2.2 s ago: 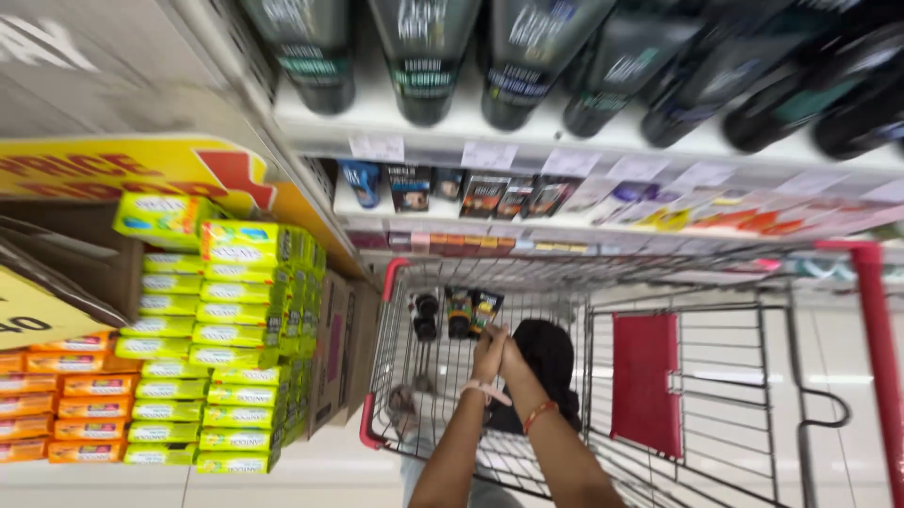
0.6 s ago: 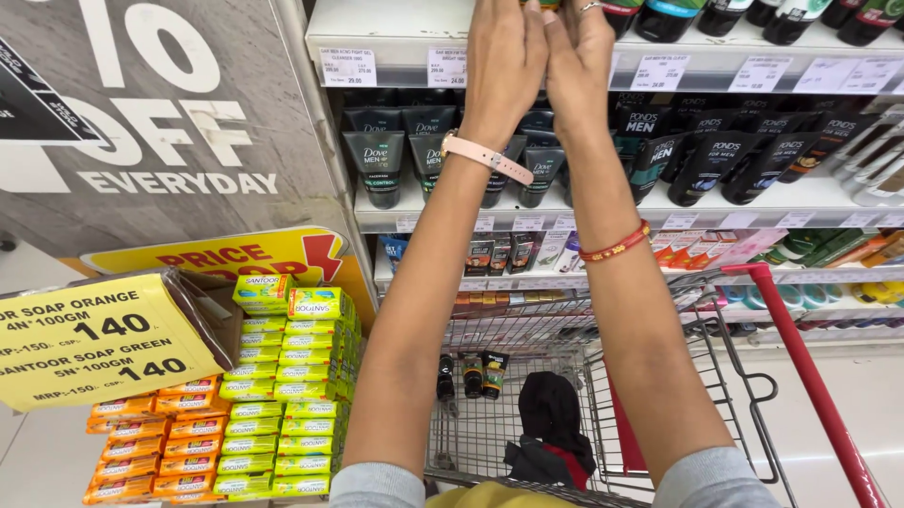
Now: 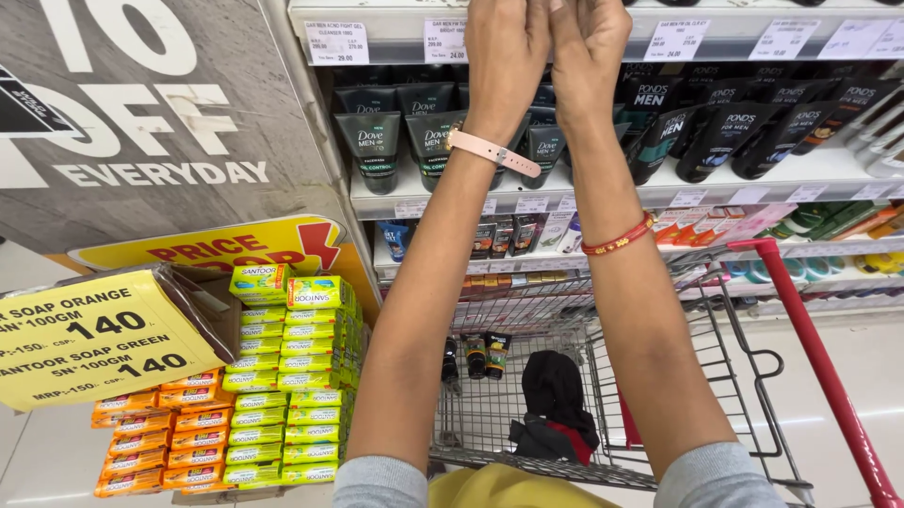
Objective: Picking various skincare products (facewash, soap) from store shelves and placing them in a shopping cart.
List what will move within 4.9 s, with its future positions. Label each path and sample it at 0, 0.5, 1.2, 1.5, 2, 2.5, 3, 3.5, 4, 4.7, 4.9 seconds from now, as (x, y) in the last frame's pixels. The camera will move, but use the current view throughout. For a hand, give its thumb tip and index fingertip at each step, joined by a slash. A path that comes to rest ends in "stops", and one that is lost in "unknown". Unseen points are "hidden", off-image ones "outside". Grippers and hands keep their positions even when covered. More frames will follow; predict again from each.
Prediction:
black and yellow Garnier facewash tube: (496, 354) (496, 354) (496, 354) (496, 354) (496, 354) (496, 354) (496, 354) (496, 354) (496, 354) (478, 328) (483, 331)
black and yellow Garnier facewash tube: hidden hidden (562, 238) (547, 309) (534, 330) (523, 343) (519, 342) (518, 336) (512, 326) (502, 325) (505, 326)
left hand: outside (535, 33)/(526, 55) (557, 282)/(538, 249) (544, 340)/(534, 316) (530, 363)/(518, 342) (520, 377)/(509, 353) (513, 379)/(505, 352) (515, 374)/(506, 345) (510, 368)/(506, 340) (483, 355)/(475, 335) (488, 356)/(479, 336)
right hand: outside (581, 39)/(602, 29) (558, 287)/(574, 260) (547, 346)/(556, 326) (535, 366)/(542, 352) (524, 377)/(529, 363) (520, 375)/(524, 357) (519, 368)/(524, 349) (512, 363)/(518, 342) (498, 352)/(510, 334) (497, 357)/(512, 331)

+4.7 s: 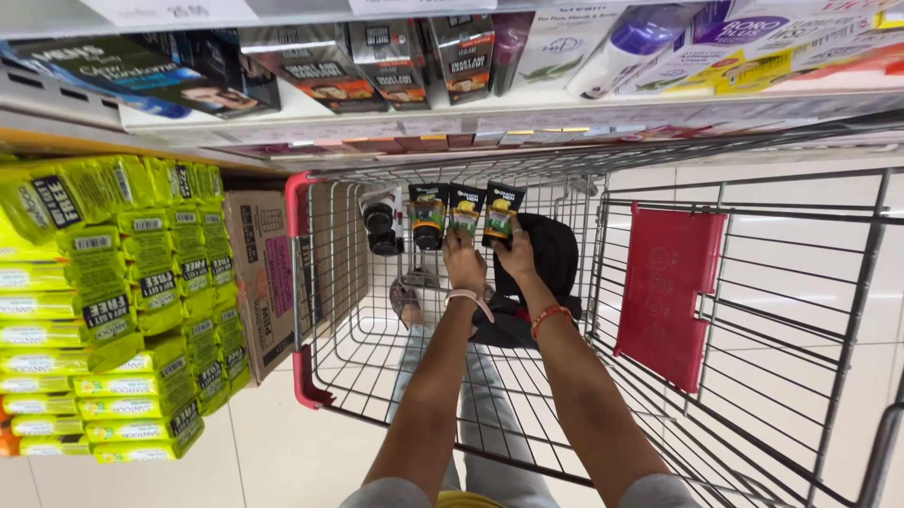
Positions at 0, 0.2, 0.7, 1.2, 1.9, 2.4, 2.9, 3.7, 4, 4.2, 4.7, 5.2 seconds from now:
black and yellow Garnier facewash tube: (465, 213) (473, 216) (488, 218) (503, 215) stops
black and yellow Garnier facewash tube: (500, 213) (504, 216) (517, 215) (530, 219) stops
black and yellow Garnier facewash tube: hidden hidden hidden hidden hidden hidden hidden hidden hidden hidden (537, 244) (519, 223)
left hand: (470, 252)/(459, 224) (478, 250)/(467, 221) (492, 246)/(475, 212) (499, 245)/(485, 209) (504, 253)/(479, 230) (520, 195)/(471, 102) unknown
right hand: (493, 241)/(513, 214) (492, 247)/(515, 211) (507, 245)/(521, 215) (508, 252)/(530, 222) (511, 257)/(516, 238) (541, 173)/(541, 125) unknown

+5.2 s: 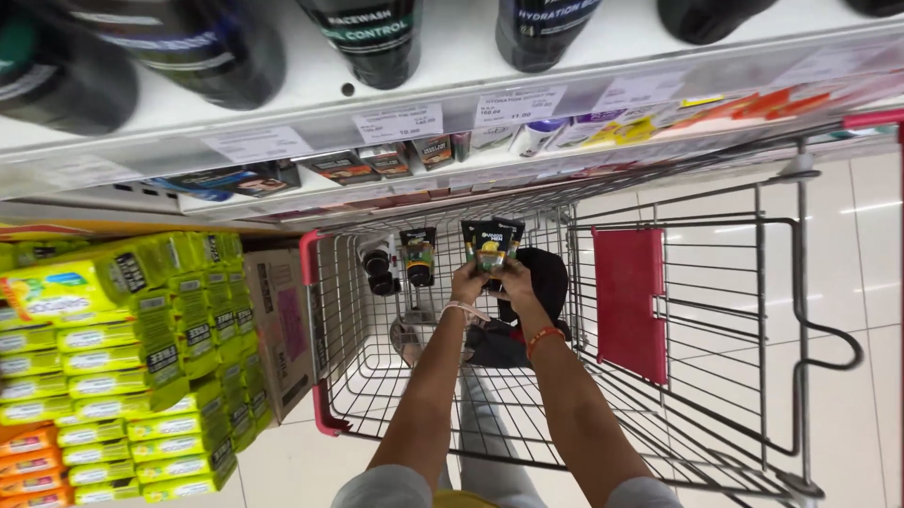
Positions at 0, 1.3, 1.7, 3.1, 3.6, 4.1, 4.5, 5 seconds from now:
black and red AcnoFight facewash tube: hidden hidden hidden hidden hidden (744, 114) (575, 228) (559, 235)
left hand: (487, 275)/(486, 262) (487, 268)/(478, 253) (484, 204)/(476, 168) unknown
right hand: (492, 268)/(497, 258) (489, 259)/(500, 249) (513, 181)/(512, 156) unknown

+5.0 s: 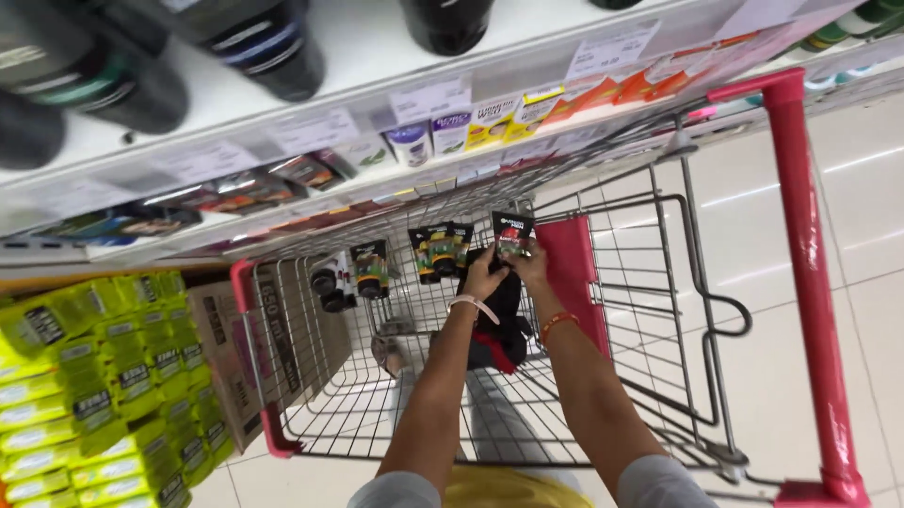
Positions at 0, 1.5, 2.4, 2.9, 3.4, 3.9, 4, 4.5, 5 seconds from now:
black and red AcnoFight facewash tube: (511, 240) (504, 221) stops
black and red AcnoFight facewash tube: hidden hidden hidden hidden hidden hidden hidden (265, 256) (498, 250)
left hand: (508, 267)/(498, 235) (485, 259)/(486, 249) unknown

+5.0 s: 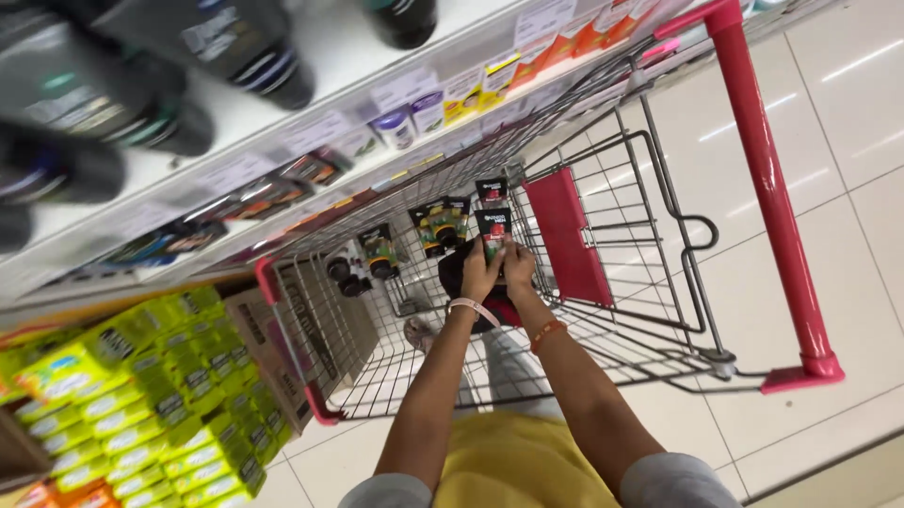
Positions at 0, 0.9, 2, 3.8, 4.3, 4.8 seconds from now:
black and red AcnoFight facewash tube: (494, 236) (493, 198) hidden (486, 209) stops
black and blue OilClear facewash tube: hidden hidden hidden hidden (503, 236) (500, 262)
black and red cloth bundle: (480, 289) (480, 289) (480, 289) (480, 289) (480, 289) (465, 278)
left hand: (503, 246)/(488, 235) (496, 214)/(483, 205) (447, 188)/(409, 111) (403, 50)/(380, 32) (505, 254)/(500, 247) (493, 306)/(495, 274)
right hand: (510, 235)/(502, 242) (503, 207)/(497, 216) (459, 138)/(432, 86) (468, 27)/(478, 8) (503, 256)/(506, 241) (500, 270)/(515, 262)

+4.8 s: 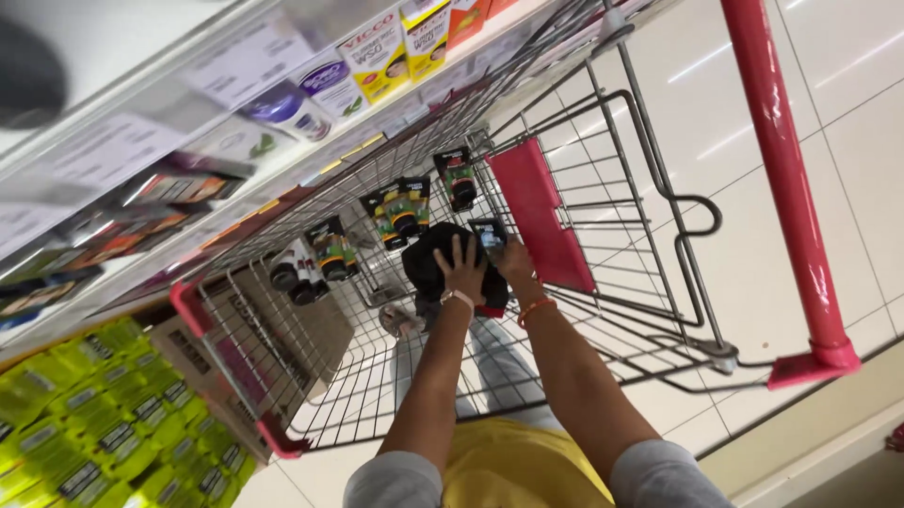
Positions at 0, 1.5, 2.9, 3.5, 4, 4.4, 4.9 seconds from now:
black and blue OilClear facewash tube: hidden hidden hidden hidden outside (385, 156) (484, 254)
black and red cloth bundle: (449, 268) (417, 317) stops
left hand: (485, 294)/(485, 257) (510, 268)/(505, 253) unknown

